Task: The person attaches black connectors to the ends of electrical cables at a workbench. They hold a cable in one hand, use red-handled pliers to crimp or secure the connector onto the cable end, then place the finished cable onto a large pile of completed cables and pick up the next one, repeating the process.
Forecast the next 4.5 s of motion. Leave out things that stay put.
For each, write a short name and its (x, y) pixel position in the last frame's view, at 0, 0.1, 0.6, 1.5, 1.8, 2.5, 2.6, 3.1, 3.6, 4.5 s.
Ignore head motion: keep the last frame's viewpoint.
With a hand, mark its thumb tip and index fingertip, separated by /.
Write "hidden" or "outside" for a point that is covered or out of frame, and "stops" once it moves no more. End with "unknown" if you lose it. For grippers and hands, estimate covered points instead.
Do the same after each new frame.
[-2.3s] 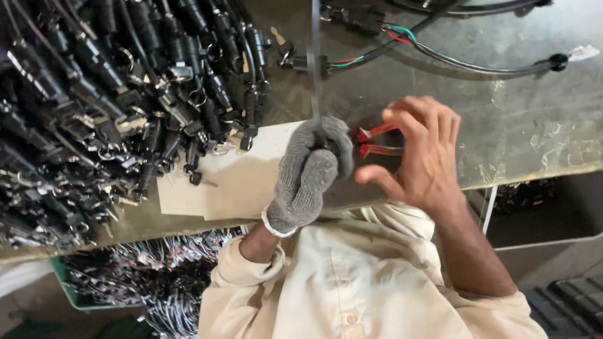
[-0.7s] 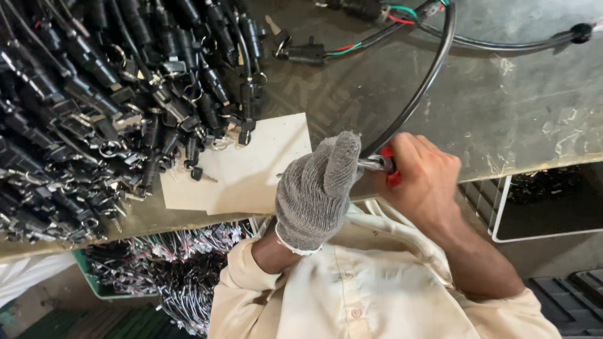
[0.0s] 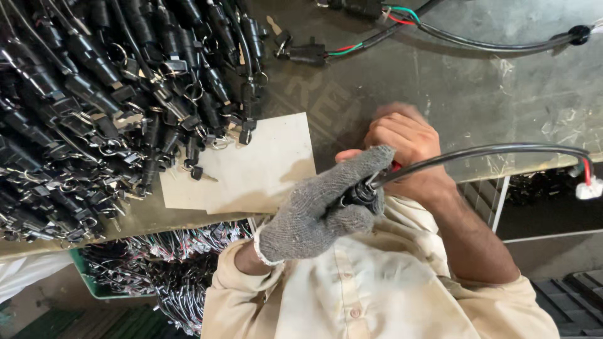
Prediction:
red-handled needle-nose pliers: (392, 169) (391, 173) (389, 119) stops
black cable with key switch: (462, 42) (462, 42) (467, 33) (380, 162) (336, 193) (472, 244) (459, 232) (307, 101) (285, 162) (304, 112)
left hand: (365, 212)/(374, 157) (362, 207)/(367, 155) (221, 110)/(177, 78) (344, 132)/(359, 114) (299, 155)/(321, 129) (436, 250)/(438, 248) (427, 239)/(430, 234) (352, 156)/(354, 130) (371, 171)/(358, 144) (368, 159)/(345, 108)
right hand: (344, 162)/(380, 155) (342, 164)/(377, 152) (395, 68)/(423, 26) (389, 185)/(364, 178) (346, 202)/(345, 181) outside/(585, 249) outside/(594, 250) (363, 166)/(351, 143) (382, 161)/(380, 131) (377, 169)/(372, 139)

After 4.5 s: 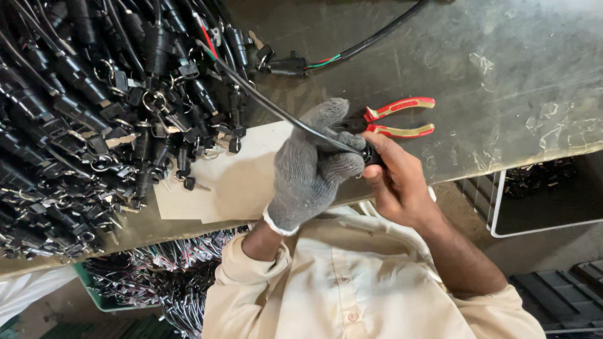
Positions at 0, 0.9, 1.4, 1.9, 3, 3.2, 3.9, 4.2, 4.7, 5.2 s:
red-handled needle-nose pliers: (377, 121) (377, 121) (377, 121) (399, 161) (379, 167) (372, 174) (378, 128) (384, 118) (459, 84) (459, 84)
black cable with key switch: (290, 119) (260, 168) (286, 69) (417, 97) (397, 92) (393, 88) hidden hidden hidden hidden
black cable with key switch: (382, 33) (382, 33) (382, 33) (382, 33) (382, 33) (382, 33) (382, 33) (383, 32) (385, 175) (311, 198)
left hand: (357, 161)/(332, 112) (362, 215)/(367, 197) (323, 153)/(333, 129) (342, 190)/(357, 152) (337, 176)/(334, 142) (345, 182)/(336, 141) (253, 135)/(219, 101) (321, 87)/(292, 38) (345, 194)/(344, 175) (265, 160)/(282, 123)
right hand: (367, 171)/(362, 141) (365, 212)/(340, 190) (358, 168)/(384, 112) (389, 164)/(388, 148) (375, 170)/(385, 158) (357, 183)/(370, 161) (348, 147)/(375, 106) (351, 135)/(391, 95) (447, 144)/(407, 156) (329, 209)/(338, 198)

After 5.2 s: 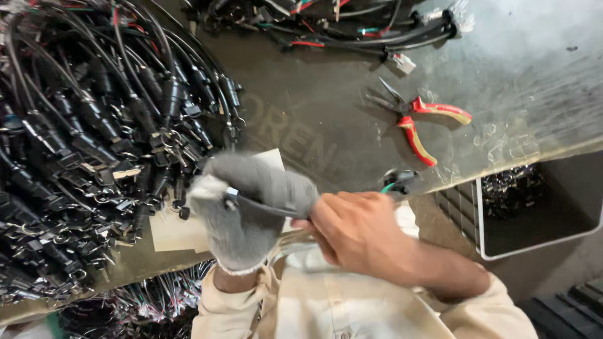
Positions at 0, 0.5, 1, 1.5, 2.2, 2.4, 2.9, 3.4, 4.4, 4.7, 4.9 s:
red-handled needle-nose pliers: (415, 113) (415, 113) (415, 113) (415, 113) (415, 113) (415, 113) (415, 113) (415, 113) (379, 175) (363, 178) (366, 178)
black cable with key switch: (297, 215) (361, 229) (393, 180) (276, 176) (253, 173) (253, 156) (254, 169) (282, 103) (396, 113) (397, 115) (384, 117)
left hand: (254, 185)/(269, 153) (371, 246)/(374, 224) (347, 200)/(356, 187) (323, 180)/(321, 163) (338, 194)/(322, 152) (334, 183)/(321, 156) (341, 202)/(344, 175) (336, 186)/(341, 173) (331, 189)/(346, 158) (319, 186)/(329, 151) (329, 216)/(323, 152)
right hand: (315, 228)/(323, 217) (363, 236)/(345, 219) (470, 155)/(443, 160) (358, 186)/(350, 164) (342, 188)/(341, 167) (346, 179)/(339, 167) (345, 197)/(337, 199) (348, 188)/(338, 170) (359, 186)/(364, 163) (338, 174)/(363, 164) (339, 180)/(356, 160)

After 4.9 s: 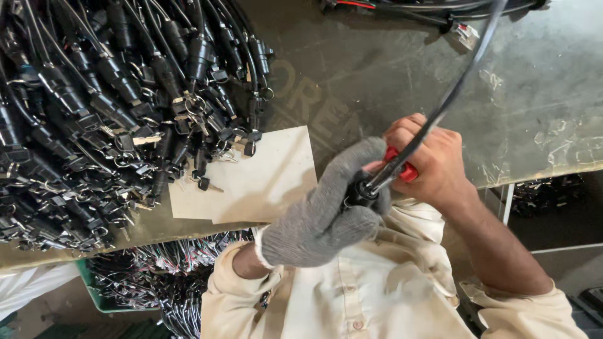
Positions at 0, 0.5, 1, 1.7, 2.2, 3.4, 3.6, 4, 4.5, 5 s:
red-handled needle-nose pliers: (399, 166) (389, 172) (396, 175) (390, 181) (399, 176) (395, 130) stops
black cable with key switch: (445, 104) (423, 83) (448, 97) (464, 86) (477, 108) hidden hidden hidden hidden hidden
left hand: (360, 208)/(359, 135) (372, 194)/(351, 141) (376, 198)/(357, 147) (368, 191)/(357, 146) (368, 202)/(376, 155) (286, 60)/(265, 30) (290, 65)/(266, 36) (293, 64)/(274, 34) (297, 64)/(280, 27) (299, 69)/(283, 32)
right hand: (367, 164)/(389, 144) (375, 179)/(381, 154) (381, 183)/(389, 164) (379, 183)/(392, 169) (377, 175)/(385, 158) outside outside outside (441, 185)/(426, 200) (452, 96)/(449, 111)

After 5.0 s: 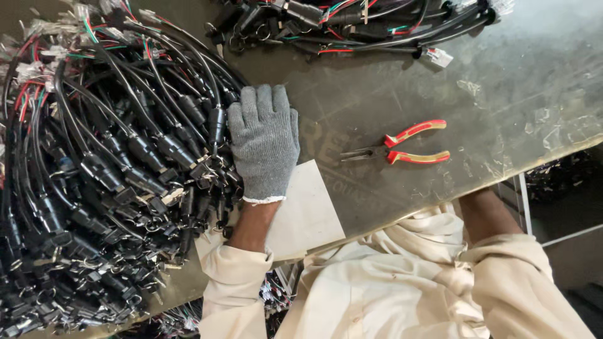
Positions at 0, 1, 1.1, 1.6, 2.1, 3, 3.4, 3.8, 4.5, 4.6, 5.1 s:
black cable with key switch: hidden hidden hidden (377, 46) (377, 151) (318, 208) (471, 253) (398, 145) (288, 200) (289, 204) (281, 186)
left hand: (295, 112)/(276, 85) (322, 92)/(305, 39) (325, 76)/(309, 16) (347, 76)/(341, 64) (341, 202)/(352, 188) (305, 229)/(344, 217) (460, 260)/(457, 258) (372, 194)/(381, 180) (371, 195)/(359, 175) (381, 194)/(368, 177) (372, 196)/(364, 182)
right hand: (437, 106)/(439, 120) (443, 154)/(448, 148) (437, 150)/(442, 143) (425, 151)/(429, 134) (426, 242)/(426, 237) (353, 234)/(352, 216) (557, 259)/(549, 262) (505, 140)/(475, 129) (387, 186)/(377, 159) (388, 186)/(378, 160) (374, 195)/(369, 168)

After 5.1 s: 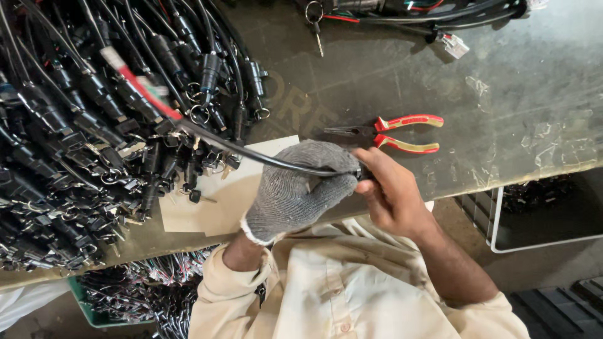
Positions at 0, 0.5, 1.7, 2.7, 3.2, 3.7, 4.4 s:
red-handled needle-nose pliers: (383, 133) (383, 133) (383, 133) (380, 163) (381, 172) (375, 168) (371, 179)
black cable with key switch: (259, 157) (267, 139) (290, 93) (408, 106) (400, 121) (369, 94) (398, 92)
left hand: (352, 184)/(347, 168) (347, 175)/(332, 142) (342, 172)/(349, 146) (338, 193)/(349, 145) (341, 196)/(348, 140) (357, 190)/(331, 140) (351, 186)/(336, 141)
right hand: (354, 182)/(356, 153) (354, 181)/(352, 151) (357, 180)/(362, 147) (371, 170)/(374, 140) (354, 163)/(380, 153) (368, 174)/(373, 151) (359, 184)/(371, 166)

